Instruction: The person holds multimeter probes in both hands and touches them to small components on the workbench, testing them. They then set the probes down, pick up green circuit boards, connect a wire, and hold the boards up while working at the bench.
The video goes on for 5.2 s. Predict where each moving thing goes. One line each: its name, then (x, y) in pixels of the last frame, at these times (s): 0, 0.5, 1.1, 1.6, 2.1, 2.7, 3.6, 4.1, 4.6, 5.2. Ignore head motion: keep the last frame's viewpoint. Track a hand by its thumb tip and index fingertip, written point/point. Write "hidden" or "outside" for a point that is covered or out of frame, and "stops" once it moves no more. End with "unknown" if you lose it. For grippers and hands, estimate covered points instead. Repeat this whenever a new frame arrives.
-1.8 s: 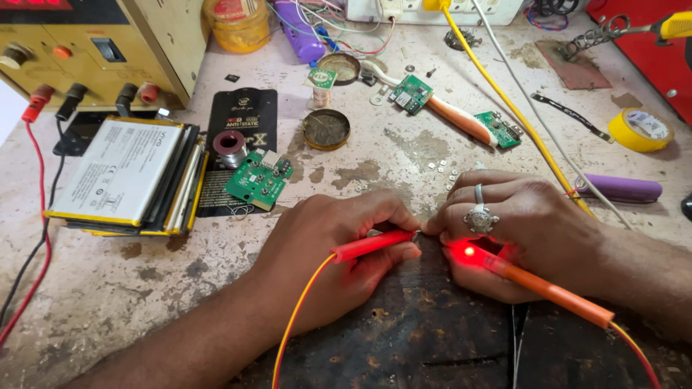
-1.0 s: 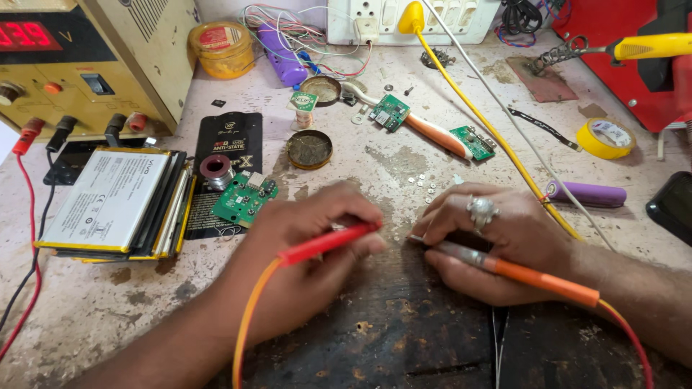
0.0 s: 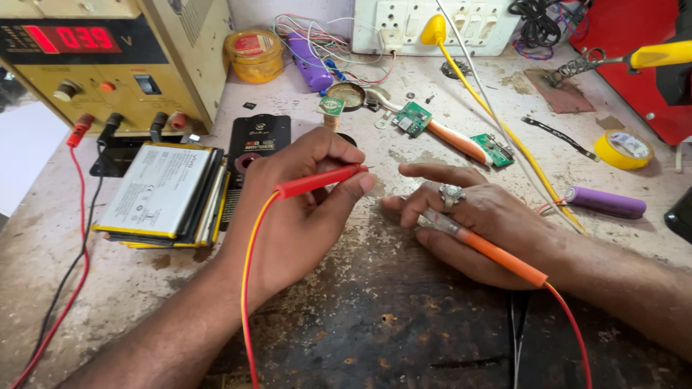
red test probe: (321, 180) (340, 220) (369, 234) (377, 234) (376, 236) (375, 240) (373, 242) (373, 240) (374, 244) (376, 250)
orange test probe with LED: (484, 247) (513, 267) (526, 245) (530, 242) (526, 244) (519, 247) (519, 262) (519, 263) (518, 267) (521, 275)
left hand: (368, 183)/(355, 167) (380, 225)/(369, 208) (406, 239)/(402, 218) (415, 237)/(410, 218) (417, 239)/(413, 222) (413, 243)/(409, 227) (406, 245)/(406, 228) (409, 245)/(405, 226) (410, 247)/(408, 227) (409, 256)/(409, 234)
right hand: (427, 234)/(415, 238) (430, 238)/(441, 243) (460, 244)/(446, 224) (458, 246)/(463, 231) (457, 246)/(462, 232) (452, 249)/(456, 234) (453, 253)/(455, 240) (452, 256)/(452, 239) (450, 257)/(450, 243) (449, 257)/(439, 242)

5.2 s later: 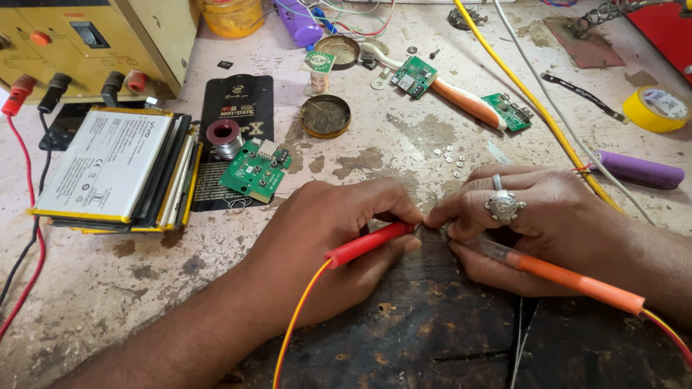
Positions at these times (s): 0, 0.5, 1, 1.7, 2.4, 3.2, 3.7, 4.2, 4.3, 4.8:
orange test probe with LED: (551, 272) (549, 267) (551, 239) (547, 225) (552, 243) (550, 241) (553, 257) (559, 255) (560, 255) (563, 266)
right hand: (460, 248)/(448, 230) (464, 248)/(451, 229) (466, 245)/(498, 223) (460, 238)/(473, 228) (463, 247)/(496, 226) (463, 246)/(483, 230) (474, 252)/(451, 226) (467, 252)/(475, 236) (470, 251)/(476, 237) (480, 255)/(449, 224)

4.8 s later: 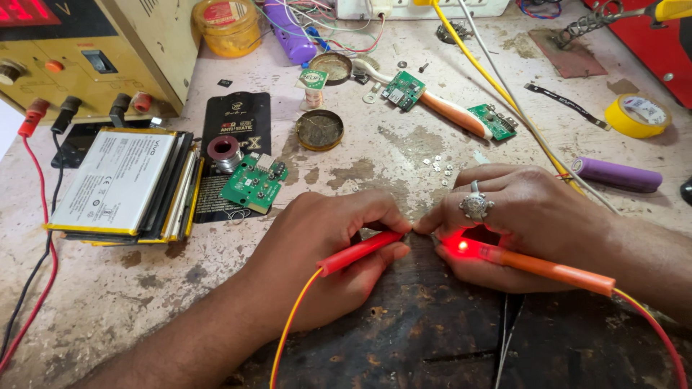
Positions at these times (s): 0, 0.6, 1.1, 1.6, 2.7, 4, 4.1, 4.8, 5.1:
red test probe: (361, 252) (356, 248) (357, 249) (347, 246) (244, 157) (328, 217) (329, 216) (337, 212) (339, 213)
orange test probe with LED: (530, 265) (525, 265) (525, 268) (517, 253) (484, 210) (504, 260) (503, 257) (539, 230) (541, 222)
left hand: (403, 257)/(401, 234) (397, 251)/(394, 232) (399, 252)/(397, 232) (385, 249)/(382, 225) (314, 140)/(301, 131) (378, 233)/(371, 216) (379, 233)/(372, 214) (386, 224)/(380, 202) (389, 222)/(386, 197)
right hand: (458, 256)/(429, 229) (451, 251)/(447, 237) (454, 253)/(425, 226) (435, 234)/(444, 221) (395, 193)/(401, 206) (422, 232)/(418, 219) (419, 230)/(416, 217) (454, 217)/(444, 196) (461, 219)/(456, 203)

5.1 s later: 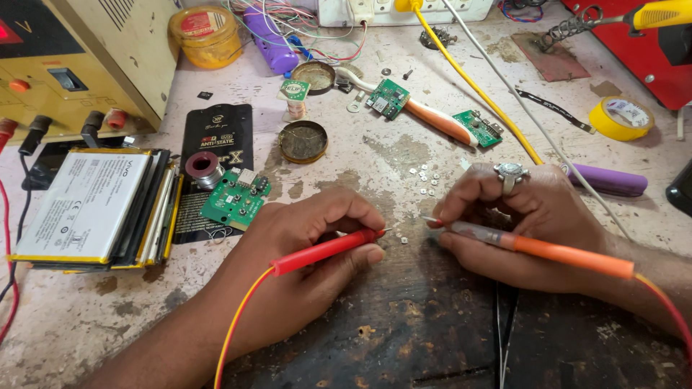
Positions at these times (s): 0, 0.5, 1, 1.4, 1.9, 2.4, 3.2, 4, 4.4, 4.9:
red test probe: (328, 250) (334, 244) (337, 247) (337, 253) (340, 264) (343, 267) (338, 264) (345, 267) stops
orange test probe with LED: (537, 249) (544, 220) (542, 227) (542, 240) (518, 257) (515, 259) (517, 264) (515, 267) stops
left hand: (380, 258)/(376, 231) (387, 249)/(379, 226) (389, 252)/(382, 227) (389, 255)/(384, 232) (387, 267)/(387, 242) (389, 271)/(389, 246) (385, 267)/(383, 244) (389, 270)/(387, 247) (388, 269)/(386, 252) (386, 272)/(384, 252)
right hand: (455, 244)/(449, 228) (458, 237)/(464, 226) (457, 242)/(461, 230) (457, 250)/(458, 237) (436, 256)/(451, 241) (435, 259)/(450, 245) (434, 263)/(446, 246) (435, 266)/(442, 249) (436, 267)/(436, 252) (435, 270)/(437, 254)

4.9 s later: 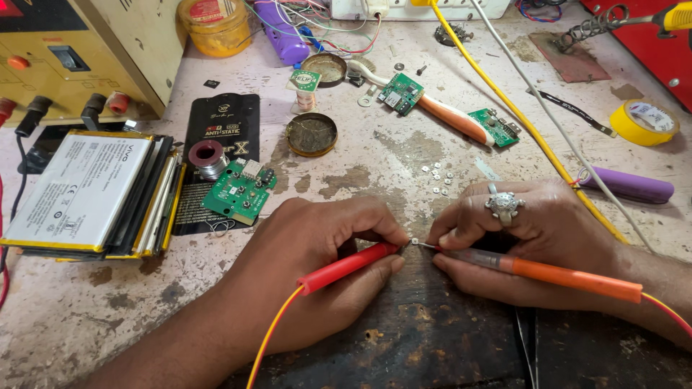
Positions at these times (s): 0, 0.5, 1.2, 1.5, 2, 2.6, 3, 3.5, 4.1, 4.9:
red test probe: (349, 267) (350, 268) (350, 274) (352, 275) (342, 274) (329, 255) (171, 168) (272, 204) (382, 306) (161, 241)
orange test probe with LED: (541, 273) (543, 286) (547, 291) (550, 296) (564, 260) (548, 290) (555, 239) (652, 165) (505, 251) (273, 37)
left hand: (396, 270)/(394, 247) (397, 270)/(393, 251) (398, 277)/(396, 256) (400, 279)/(401, 254) (392, 279)/(391, 253) (383, 252)/(376, 228) (281, 122)/(271, 118) (347, 183)/(349, 163) (442, 282)/(446, 218) (231, 126)/(258, 112)
right hand: (449, 270)/(452, 253) (449, 270)/(440, 253) (450, 276)/(460, 262) (455, 280)/(439, 257) (454, 253)/(465, 239) (443, 259)/(429, 249) (462, 205)/(455, 191) (542, 124)/(491, 142) (466, 250)/(454, 217) (481, 195)/(454, 184)

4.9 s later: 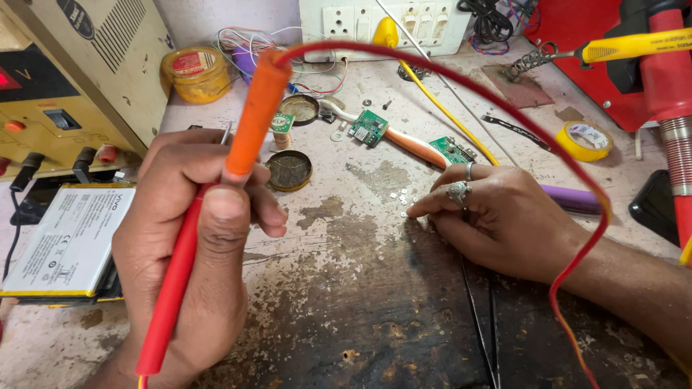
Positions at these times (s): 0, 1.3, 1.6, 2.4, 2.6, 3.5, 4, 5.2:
red test probe: (176, 281) (167, 282) (168, 282) (147, 281) (152, 278) (120, 285) (125, 278) (123, 274)
orange test probe with LED: (254, 124) (257, 132) (259, 131) (227, 115) (234, 116) (216, 121) (226, 118) (223, 111)
left hand: (227, 193)/(245, 174) (225, 181)/(254, 174) (225, 182)/(254, 175) (208, 175)/(240, 175) (210, 178)/(242, 179) (189, 164)/(235, 186) (192, 163)/(238, 189) (195, 161)/(232, 188)
right hand: (441, 218)/(418, 210) (437, 211)/(416, 205) (442, 199)/(421, 194) (438, 197)/(415, 190) (438, 195)/(415, 189) (444, 199)/(421, 194) (438, 209)/(410, 210) (430, 208)/(392, 196)

